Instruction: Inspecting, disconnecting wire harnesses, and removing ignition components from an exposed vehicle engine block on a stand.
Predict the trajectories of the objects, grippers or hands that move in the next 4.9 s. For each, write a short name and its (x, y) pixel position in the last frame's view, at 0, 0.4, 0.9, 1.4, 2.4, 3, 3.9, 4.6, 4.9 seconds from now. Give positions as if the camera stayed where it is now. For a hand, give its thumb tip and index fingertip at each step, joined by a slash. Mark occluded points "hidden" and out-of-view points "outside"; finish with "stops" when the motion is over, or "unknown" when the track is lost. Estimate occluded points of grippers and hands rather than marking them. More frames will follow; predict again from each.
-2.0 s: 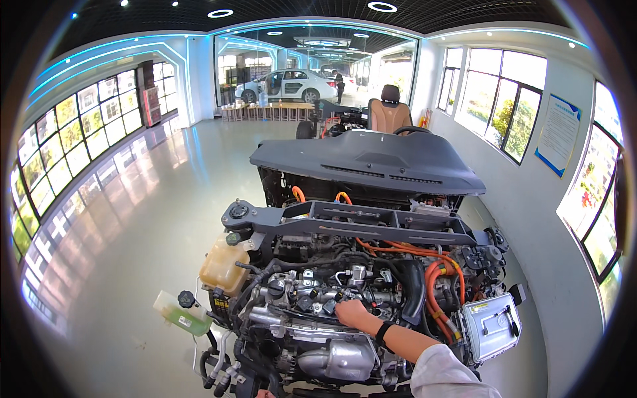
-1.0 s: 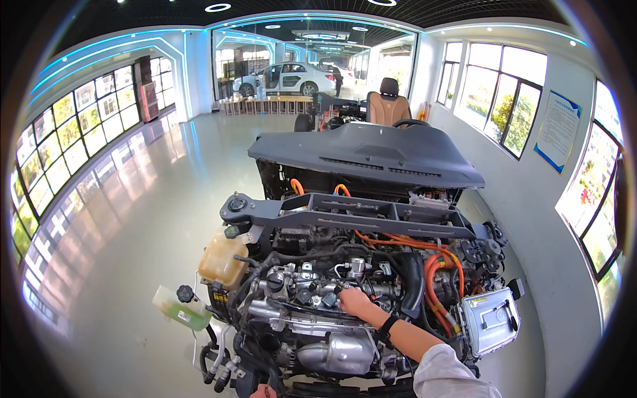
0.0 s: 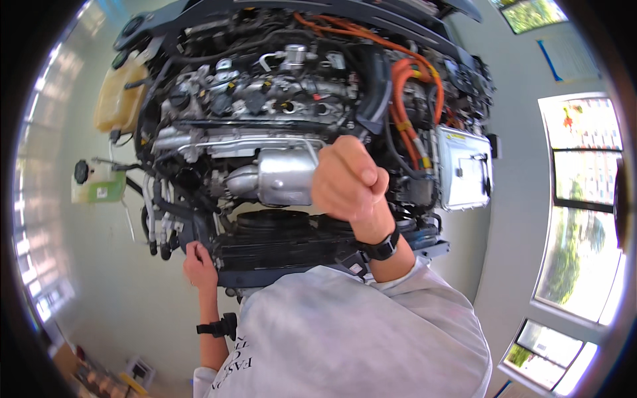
left hand: (204, 242)/(204, 242) (203, 239)/(204, 240) (208, 239)/(204, 239) (209, 228)/(206, 228) (231, 233)/(228, 230) (231, 231)/(227, 226) (219, 232)/(218, 230) stops
right hand: (392, 171)/(366, 175) (299, 109)/(297, 117) (273, 115)/(282, 111) (281, 108)/(285, 103) (291, 101)/(302, 104) (293, 102)/(299, 104) (282, 104)/(287, 103) (288, 101)/(287, 95) (283, 104)/(291, 95)

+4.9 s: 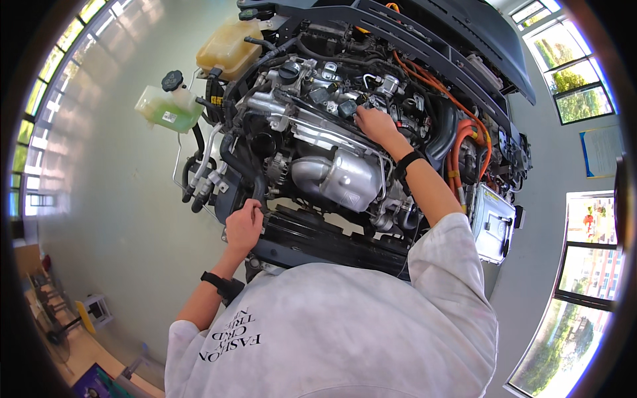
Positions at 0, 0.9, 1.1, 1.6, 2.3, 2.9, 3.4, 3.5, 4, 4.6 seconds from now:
small silver bolt: hidden hidden hidden hidden (323, 199) (366, 173) (340, 104) (336, 103) (331, 104) hidden
left hand: (259, 208)/(258, 206) (262, 208)/(259, 202) (260, 208)/(259, 206) (276, 185)/(284, 189) (307, 180)/(312, 180) (310, 101)/(313, 94) (321, 112)/(322, 100) stops
right hand: (357, 119)/(365, 115) (355, 119)/(359, 119) (353, 119)/(356, 119) (294, 205)/(298, 186) (330, 199)/(328, 189) (369, 176)/(371, 166) (343, 108)/(343, 102) (338, 106)/(338, 100) (334, 110)/(333, 103) (329, 108)/(338, 104)

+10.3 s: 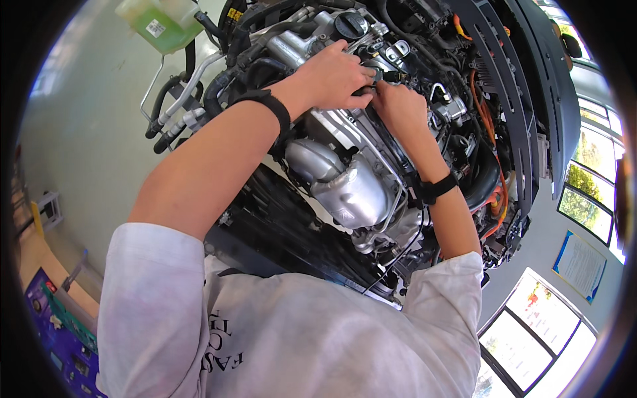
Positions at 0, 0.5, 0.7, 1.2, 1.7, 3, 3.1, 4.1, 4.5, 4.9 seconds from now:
right hand: (374, 95)/(386, 93) (376, 94)/(385, 91) (374, 93)/(386, 93) (374, 94)/(388, 93) (376, 94)/(387, 92) (373, 97)/(383, 92) (374, 97)/(383, 93) (372, 99)/(379, 101) (369, 101)/(378, 100) (363, 105)/(372, 105)

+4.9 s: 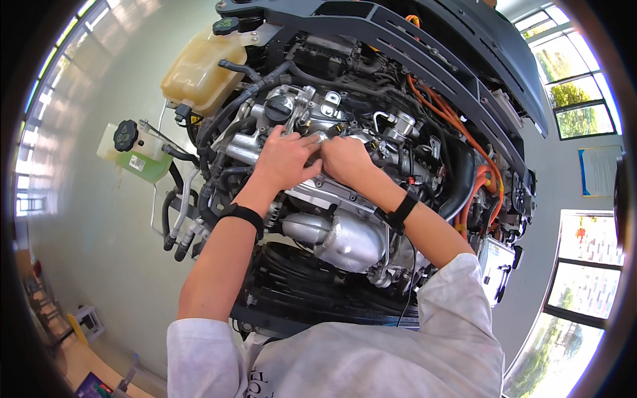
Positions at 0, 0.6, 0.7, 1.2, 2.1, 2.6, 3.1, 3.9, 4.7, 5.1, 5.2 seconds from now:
small silver bolt: hidden hidden hidden hidden hidden hidden (314, 395) hidden hidden hidden (208, 375)
left hand: (318, 163)/(315, 146) (315, 158)/(314, 145) (315, 157)/(313, 144) (319, 158)/(315, 146) (306, 152)/(312, 140) (313, 148)/(314, 139) (296, 183)/(304, 163) (247, 326)/(233, 311) outside outside/(318, 397) (328, 393)/(329, 388)
right hand: (322, 164)/(331, 159) (335, 158)/(337, 149) (334, 157)/(335, 148) (330, 152)/(334, 147) (321, 163)/(328, 155) (370, 371)/(372, 367) (308, 388)/(311, 383) (312, 359)/(312, 351) (222, 369)/(223, 364) (212, 366)/(211, 363) (206, 376)/(205, 373)

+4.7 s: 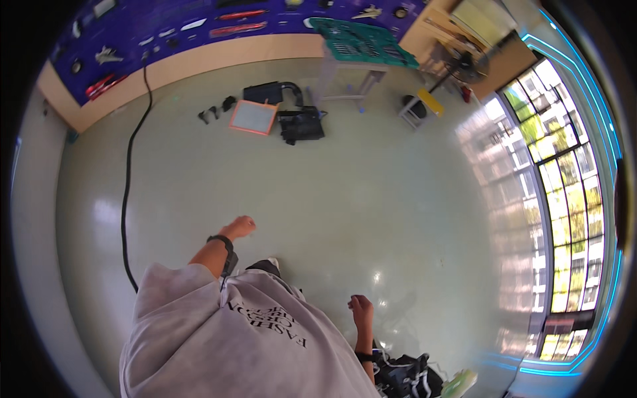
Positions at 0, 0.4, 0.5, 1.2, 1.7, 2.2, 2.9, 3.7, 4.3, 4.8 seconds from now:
black ignition coil: (203, 117) (203, 117) (203, 117) (203, 117) (203, 117) (203, 117) (203, 120) (176, 132) (173, 260) (276, 386)
left hand: (250, 225)/(249, 224) (189, 255)/(192, 258) (190, 278)/(192, 283) (188, 141)/(187, 142) (190, 141)/(190, 143) (197, 137)/(197, 139) (204, 131)/(203, 132) (181, 115)/(172, 125) (172, 239)/(177, 264) (266, 378)/(282, 388)
right hand: (348, 298)/(346, 299) (335, 249)/(338, 254) (332, 222)/(335, 226) (235, 92)/(239, 95) (213, 123)/(220, 122) (218, 121)/(223, 123) (205, 124)/(208, 124) (184, 126)/(180, 131) (175, 242)/(178, 257) (254, 381)/(264, 389)

